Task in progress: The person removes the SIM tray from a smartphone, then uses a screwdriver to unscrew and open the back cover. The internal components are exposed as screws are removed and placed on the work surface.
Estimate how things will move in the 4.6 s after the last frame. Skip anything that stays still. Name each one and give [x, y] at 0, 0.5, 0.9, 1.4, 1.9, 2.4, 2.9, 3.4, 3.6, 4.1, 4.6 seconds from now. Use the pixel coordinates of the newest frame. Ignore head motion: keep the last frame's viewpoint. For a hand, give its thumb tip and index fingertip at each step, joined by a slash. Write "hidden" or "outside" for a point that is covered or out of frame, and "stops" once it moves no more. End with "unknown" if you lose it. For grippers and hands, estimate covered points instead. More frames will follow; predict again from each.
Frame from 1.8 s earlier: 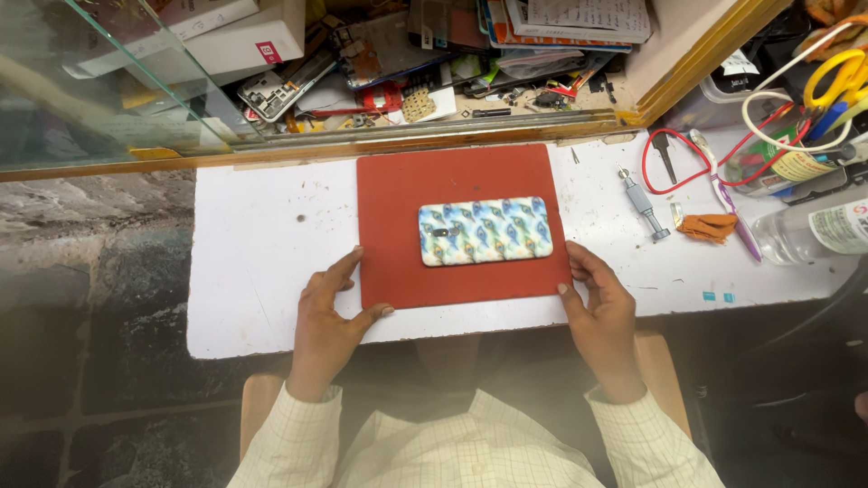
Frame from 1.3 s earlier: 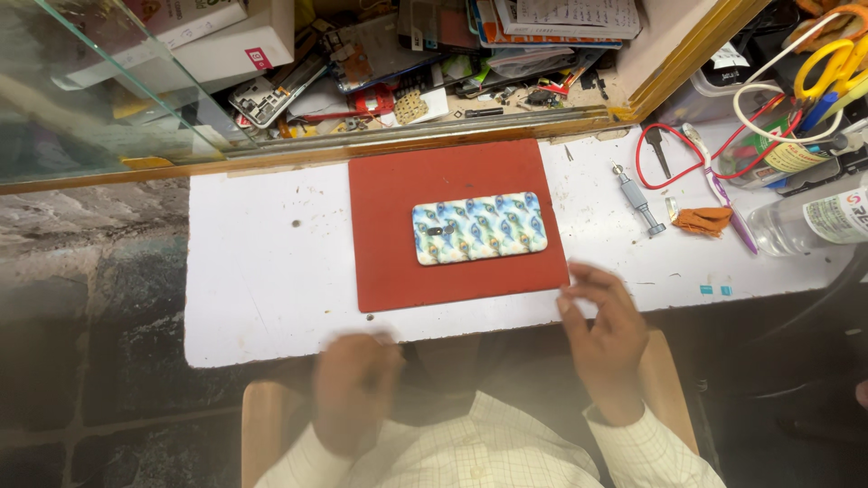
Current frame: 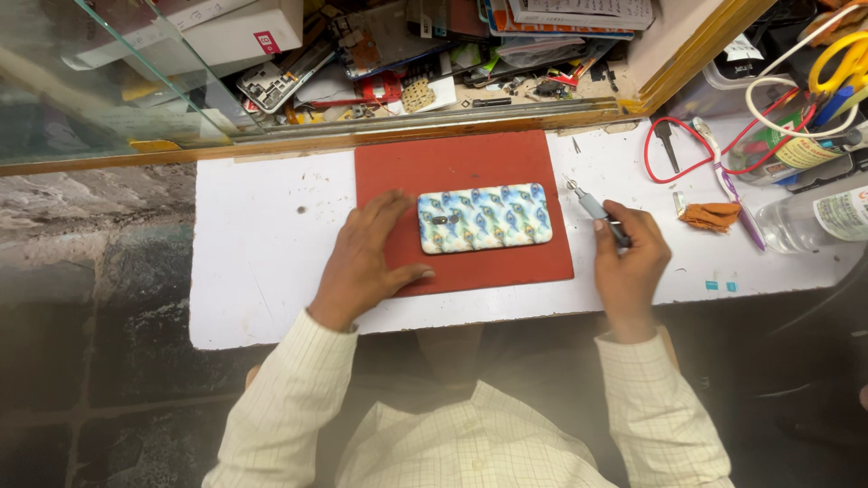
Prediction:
smartphone with blue patterned back: [484, 218] [484, 217] [476, 216] [472, 179] [475, 180] [495, 181] [494, 183] [484, 191] [489, 179] [477, 183] [472, 185]
gray precision screwdriver: [595, 211] [572, 208] stops
left hand: [430, 274]/[409, 199] [438, 264]/[431, 197] [432, 258]/[425, 189] [433, 129]/[448, 112] [436, 133]/[455, 109] [467, 164]/[457, 109] [463, 168]/[452, 111] [448, 154]/[453, 122] [441, 153]/[454, 141] [434, 149]/[442, 151] [428, 155]/[432, 161]
right hand: [598, 223]/[606, 205] [566, 219]/[578, 201] [498, 259]/[507, 174] [483, 220]/[505, 175] [443, 243]/[519, 171] [544, 197]/[472, 177] [540, 195]/[470, 182] [511, 199]/[490, 181] [500, 203]/[497, 174] [482, 213]/[499, 168] [478, 214]/[503, 168]

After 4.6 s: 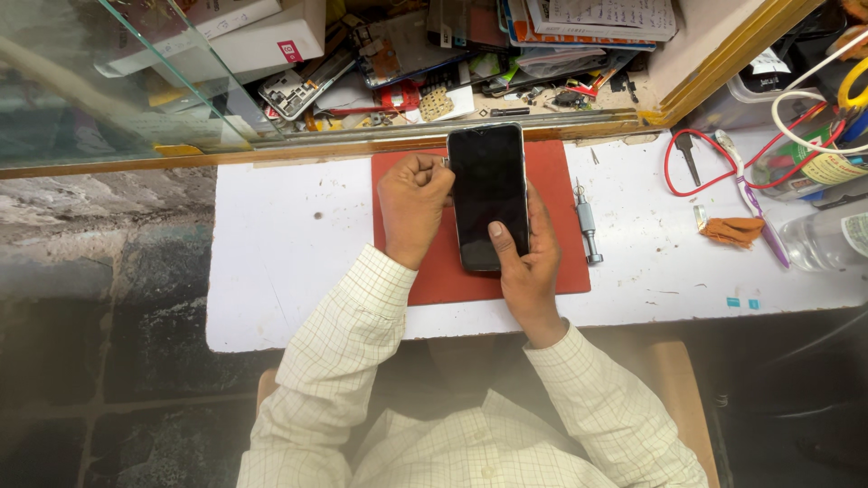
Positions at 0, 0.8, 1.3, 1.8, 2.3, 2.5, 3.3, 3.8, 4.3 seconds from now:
SIM tray: hidden hidden [439, 173] [437, 176] [436, 175] [433, 176] [416, 178] [300, 227] [301, 223]
left hand: [444, 165]/[448, 170] [435, 157]/[439, 169] [444, 183]/[441, 155] [443, 184]/[440, 169] [442, 183]/[437, 169] [441, 183]/[436, 169] [414, 187]/[408, 174] [311, 232]/[294, 229] [318, 237]/[277, 225]
right hand: [493, 224]/[518, 179] [498, 216]/[514, 178] [502, 220]/[507, 183] [501, 221]/[506, 183] [501, 220]/[505, 184] [500, 221]/[505, 184] [501, 219]/[510, 182] [501, 223]/[505, 191] [512, 231]/[509, 196]

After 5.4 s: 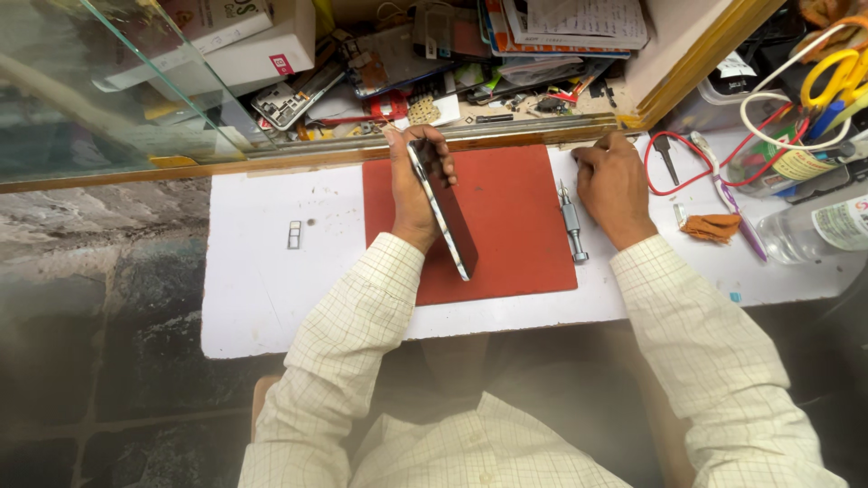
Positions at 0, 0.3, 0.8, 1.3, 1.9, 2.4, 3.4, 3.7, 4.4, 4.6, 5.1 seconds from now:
thin metal pry blade: hidden hidden hidden hidden hidden outside [670, 206] [665, 213] [572, 204] [541, 201] [447, 192]
left hand: [384, 131]/[436, 143] [376, 136]/[427, 146] [372, 140]/[424, 147] [372, 134]/[424, 140] [369, 133]/[423, 140] [371, 130]/[426, 133] [371, 131]/[425, 136] [371, 131]/[426, 139] [381, 140]/[432, 146] [375, 145]/[425, 148] [379, 151]/[424, 151]
right hand: [585, 160]/[577, 149] [631, 260]/[612, 233] [615, 329]/[621, 282] [621, 184]/[607, 158] [812, 166]/[811, 145] outside [665, 213]/[668, 205] [656, 219]/[661, 214] [640, 331]/[635, 308] [657, 315]/[659, 292] [454, 207]/[455, 184]

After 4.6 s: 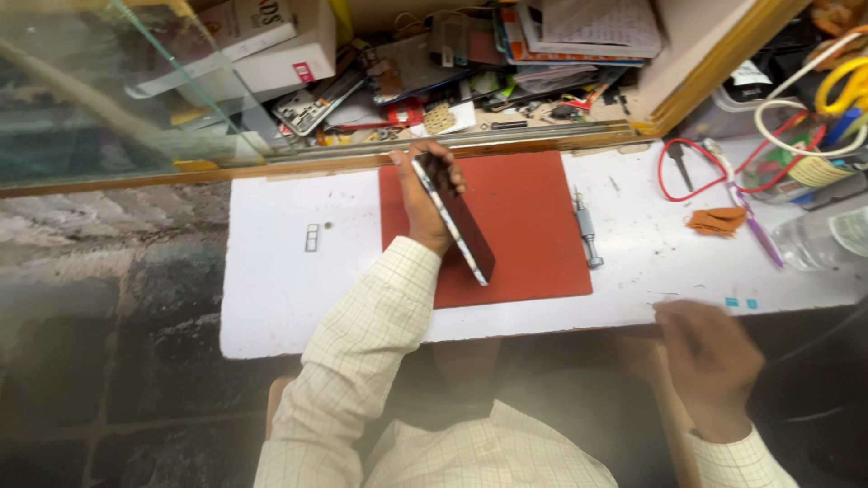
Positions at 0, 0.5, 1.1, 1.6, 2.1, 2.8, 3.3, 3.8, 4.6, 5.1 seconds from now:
thin metal pry blade: [551, 209] [461, 199] [446, 198] [443, 200] [444, 198] [455, 194] [441, 189] [449, 203] [450, 208] [450, 212]
left hand: [389, 154]/[438, 157] [394, 160]/[437, 160] [398, 160]/[440, 159] [395, 164]/[438, 161] stops
right hand: [665, 322]/[668, 300] [467, 214]/[469, 191] [453, 206]/[451, 187] [454, 214]/[448, 198] [455, 211]/[445, 196] [461, 203]/[456, 181] [448, 200]/[446, 180] [458, 212]/[455, 197] [459, 224]/[449, 209] [461, 220]/[451, 206]

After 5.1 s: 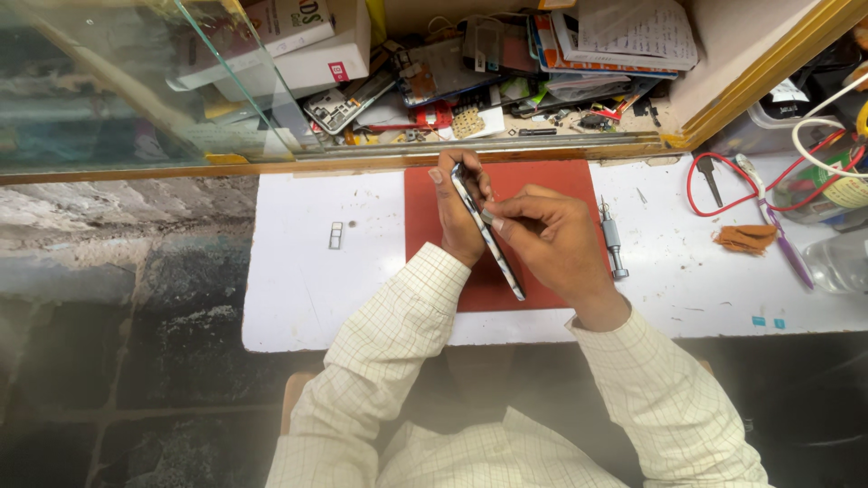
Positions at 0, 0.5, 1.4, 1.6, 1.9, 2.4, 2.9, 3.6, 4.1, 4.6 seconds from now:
smartphone with blue patterned back: [490, 230] [491, 230] [494, 204] [495, 203] [495, 201] [552, 220] [552, 227] [552, 227] [505, 233] [496, 239]
thin metal pry blade: [487, 216] [491, 224] [550, 213] [562, 210] [580, 207] [665, 194] hidden hidden hidden [686, 219]
left hand: [430, 168]/[473, 166] [430, 166]/[473, 167] [473, 211]/[482, 210] [473, 209]/[482, 212] [472, 186]/[477, 184] [528, 215]/[524, 218] [528, 220]/[525, 220] [531, 223]/[524, 226] [485, 249]/[487, 230] [485, 251]/[486, 235]
right hand: [498, 224]/[488, 209] [505, 234]/[495, 217] [478, 231]/[479, 206] [479, 228]/[482, 208] [581, 218]/[586, 207] [654, 206]/[665, 192] [566, 218]/[559, 212] [554, 227]/[563, 220] [558, 221]/[566, 221] [523, 231]/[529, 228]

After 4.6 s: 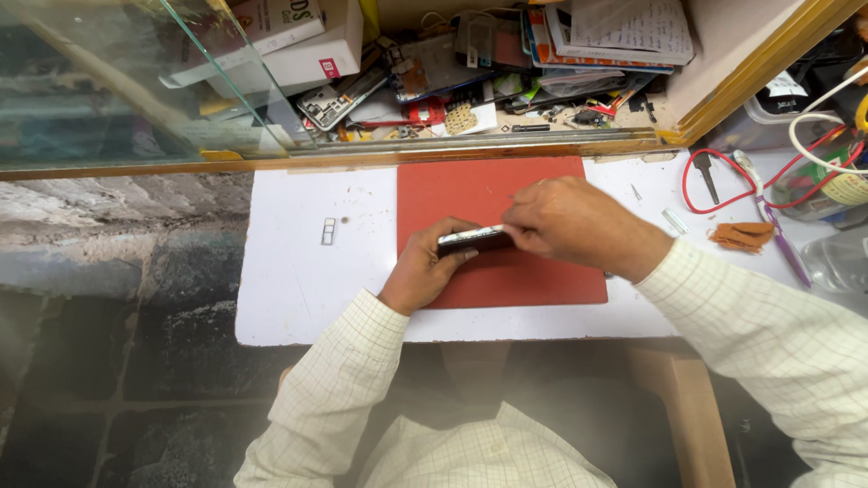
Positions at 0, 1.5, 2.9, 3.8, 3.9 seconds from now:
smartphone with blue patterned back: [488, 239] [507, 194] [546, 198] [537, 183] [532, 180]
left hand: [477, 250]/[479, 235] [503, 195]/[500, 158] [558, 227]/[549, 147] [556, 205]/[518, 130] [555, 203]/[510, 127]
right hand: [515, 231]/[521, 228] [528, 179]/[527, 178] [585, 204]/[580, 191] [588, 199]/[589, 173] [600, 203]/[604, 179]

